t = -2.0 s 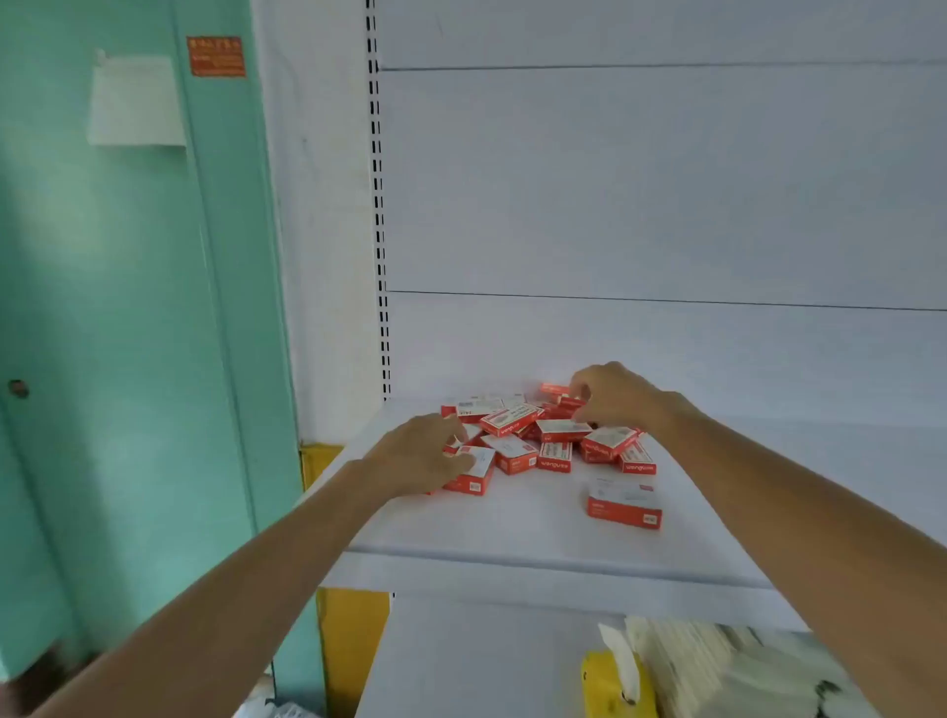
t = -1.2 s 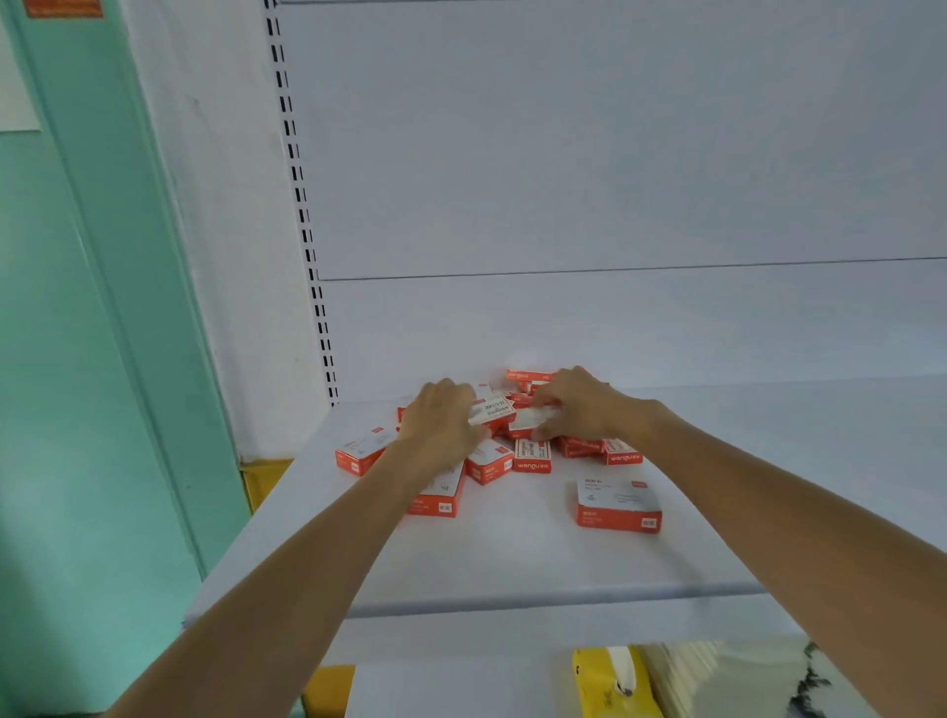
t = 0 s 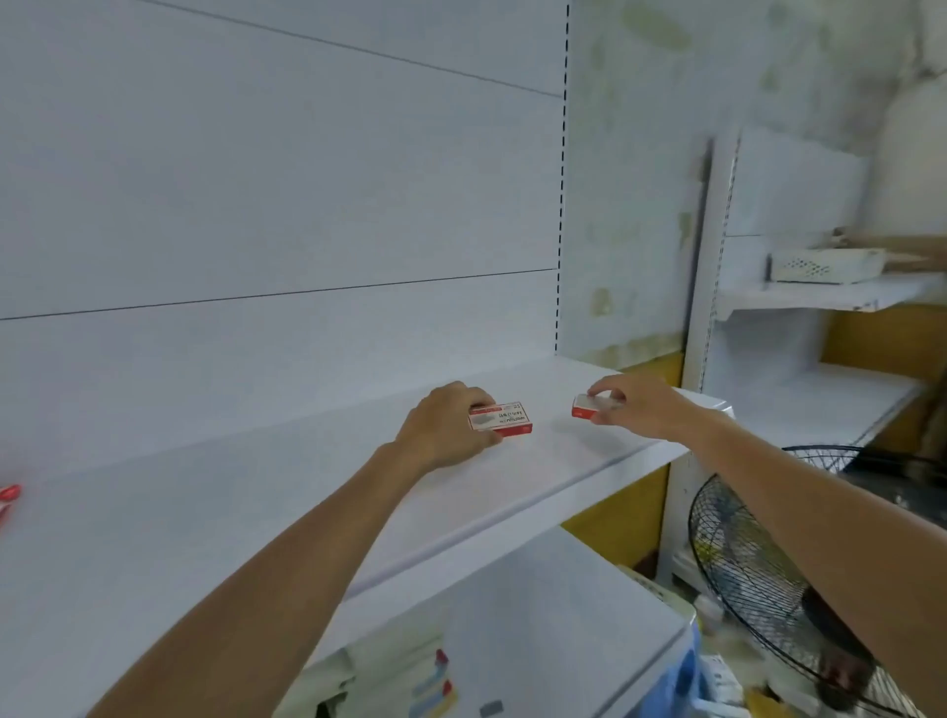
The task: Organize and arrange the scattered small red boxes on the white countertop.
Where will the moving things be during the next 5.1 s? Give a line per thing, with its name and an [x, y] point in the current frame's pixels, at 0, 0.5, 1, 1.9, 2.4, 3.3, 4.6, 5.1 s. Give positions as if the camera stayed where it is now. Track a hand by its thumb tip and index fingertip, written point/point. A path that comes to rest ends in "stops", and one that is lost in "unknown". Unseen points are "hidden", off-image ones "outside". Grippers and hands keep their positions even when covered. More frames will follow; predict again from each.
slim red and white box: [502, 419] [525, 380] [505, 370] stops
slim red and white box: [593, 407] [599, 380] [542, 358] hidden hidden hidden hidden hidden
thick red and white box: hidden hidden hidden hidden hidden hidden outside [23, 480]
left hand: [500, 431]/[495, 401] [525, 387]/[520, 368] [508, 371]/[498, 356] [456, 369]/[448, 364] [80, 582]/[69, 561] outside outside outside
right hand: [588, 416]/[585, 395] [598, 387]/[595, 372] [545, 363]/[542, 354] [485, 341]/[471, 328] [215, 463]/[176, 434] outside outside outside/[16, 473]

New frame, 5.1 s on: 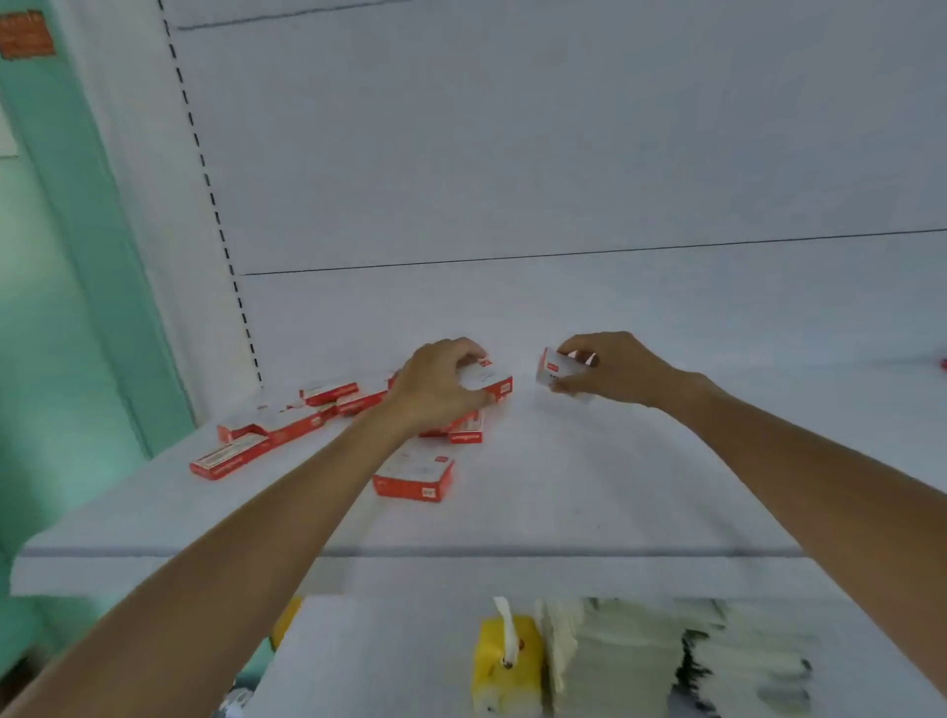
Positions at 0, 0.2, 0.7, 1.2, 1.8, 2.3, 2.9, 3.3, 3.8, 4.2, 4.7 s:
thick red and white box: [487, 380] [643, 390] outside [843, 397] [773, 376] [762, 371] stops
thick red and white box: [562, 370] [733, 380] outside [931, 363] [826, 369] hidden hidden hidden hidden hidden hidden
slim red and white box: [231, 456] [231, 456] [231, 456] [231, 456] [231, 456] [231, 456] [231, 456] [231, 456] [244, 450] [253, 443] [276, 427]
left hand: [496, 394]/[486, 354] [655, 405]/[650, 374] outside [862, 404]/[854, 376] [790, 375]/[790, 359] [754, 378]/[740, 353] [408, 478]/[396, 443] [296, 513]/[292, 471] [264, 456]/[246, 429] [281, 448]/[244, 417] [275, 441]/[261, 409]
right hand: [548, 386]/[553, 364] [723, 394]/[721, 362] outside [943, 377]/[929, 347] [840, 375]/[833, 359] [813, 345]/[797, 321] [516, 388]/[497, 355] [410, 422]/[392, 382] [371, 399]/[367, 372] [359, 410]/[360, 388] [361, 400]/[354, 373]

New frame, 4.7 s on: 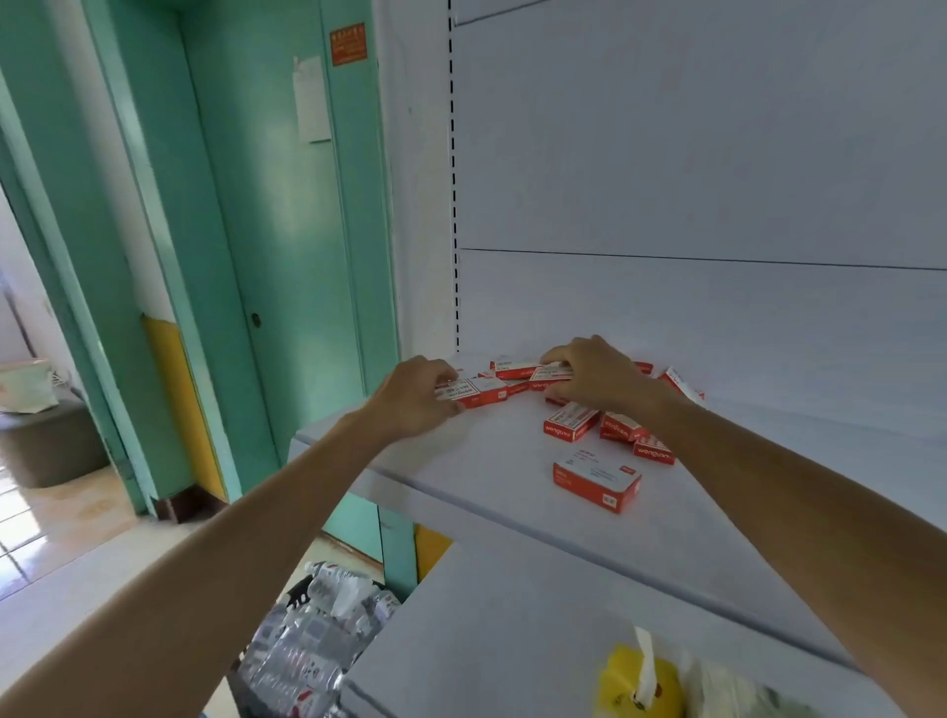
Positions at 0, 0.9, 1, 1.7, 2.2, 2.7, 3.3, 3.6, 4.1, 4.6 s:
slim red and white box: [460, 389] outside outside outside outside outside hidden hidden hidden hidden
left hand: [464, 403]/[457, 371] outside outside outside outside outside outside outside [637, 618]/[612, 551] [508, 434]/[503, 407]
right hand: [543, 384]/[540, 356] outside outside unknown

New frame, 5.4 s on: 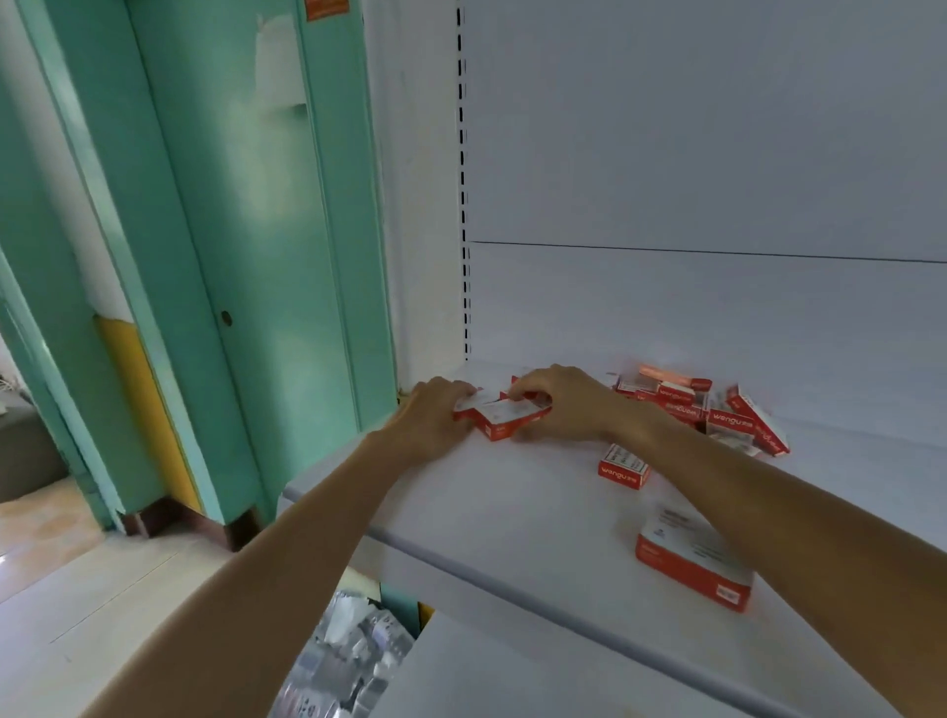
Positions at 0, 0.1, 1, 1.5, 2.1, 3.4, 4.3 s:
thick red and white box: [473, 404] [468, 404] [789, 424] outside outside hidden hidden
thick red and white box: [511, 416] [508, 416] [925, 420] hidden outside outside outside
left hand: [477, 418]/[476, 392] [477, 418]/[472, 395] [793, 456]/[793, 392] outside outside outside [669, 606]/[659, 554]
right hand: [506, 430]/[502, 395] [504, 429]/[500, 394] [908, 446]/[924, 382] unknown

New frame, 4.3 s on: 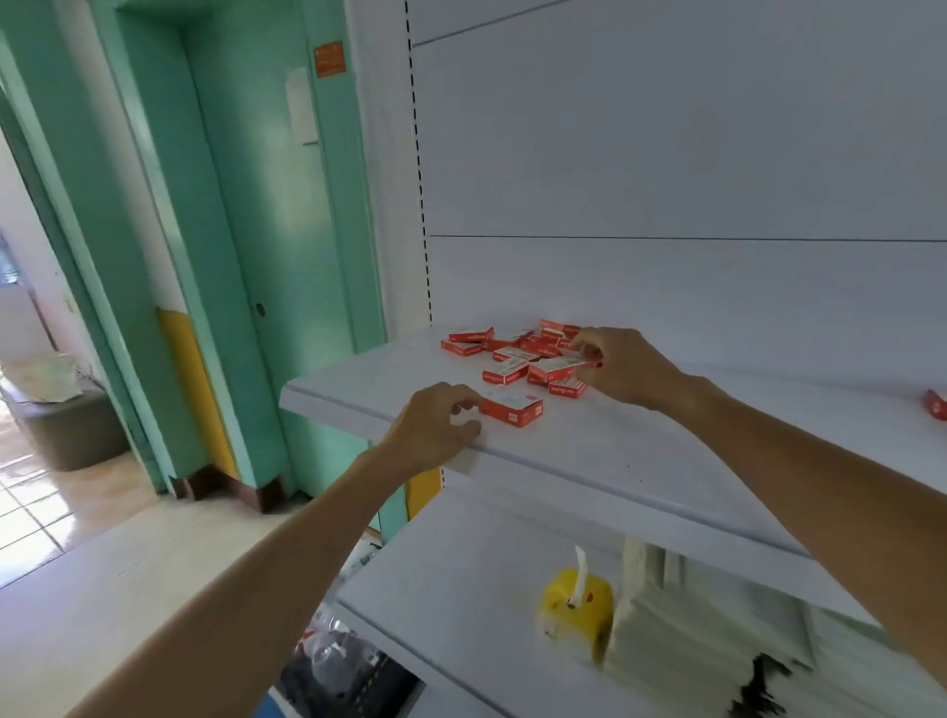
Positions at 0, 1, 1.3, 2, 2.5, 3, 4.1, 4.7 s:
thick red and white box: [511, 406] [507, 384] [503, 389] [624, 422] outside outside outside outside
slim red and white box: hidden [602, 344] [603, 350] [760, 419] outside outside outside hidden
left hand: [477, 419]/[483, 399] [531, 397]/[522, 373] [514, 396]/[514, 371] [635, 441]/[640, 410] outside outside outside [873, 440]/[848, 410]
right hand: [575, 367]/[568, 342] [587, 357]/[602, 326] [592, 357]/[599, 333] [742, 430]/[747, 381] outside outside outside outside

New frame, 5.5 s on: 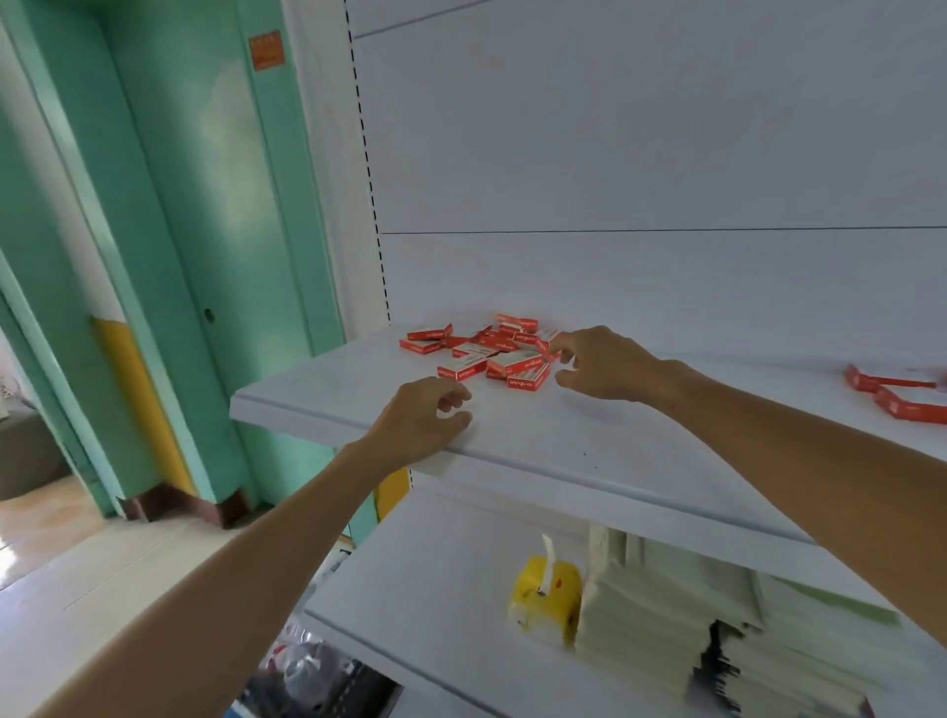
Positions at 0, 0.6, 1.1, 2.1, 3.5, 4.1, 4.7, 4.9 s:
slim red and white box: [462, 366] [462, 367] [469, 365] [671, 383] outside outside outside hidden
slim red and white box: [515, 361] [510, 362] [503, 356] [765, 380] outside outside outside hidden
left hand: [467, 412]/[468, 395] [463, 375]/[458, 355] [462, 371]/[459, 357] [669, 396]/[672, 372] outside outside [814, 382]/[801, 362] [605, 407]/[607, 388]
right hand: [556, 373]/[550, 354] [513, 367]/[499, 357] [499, 361]/[490, 344] [759, 383]/[754, 366] outside outside [911, 340]/[874, 321] [707, 374]/[678, 353]

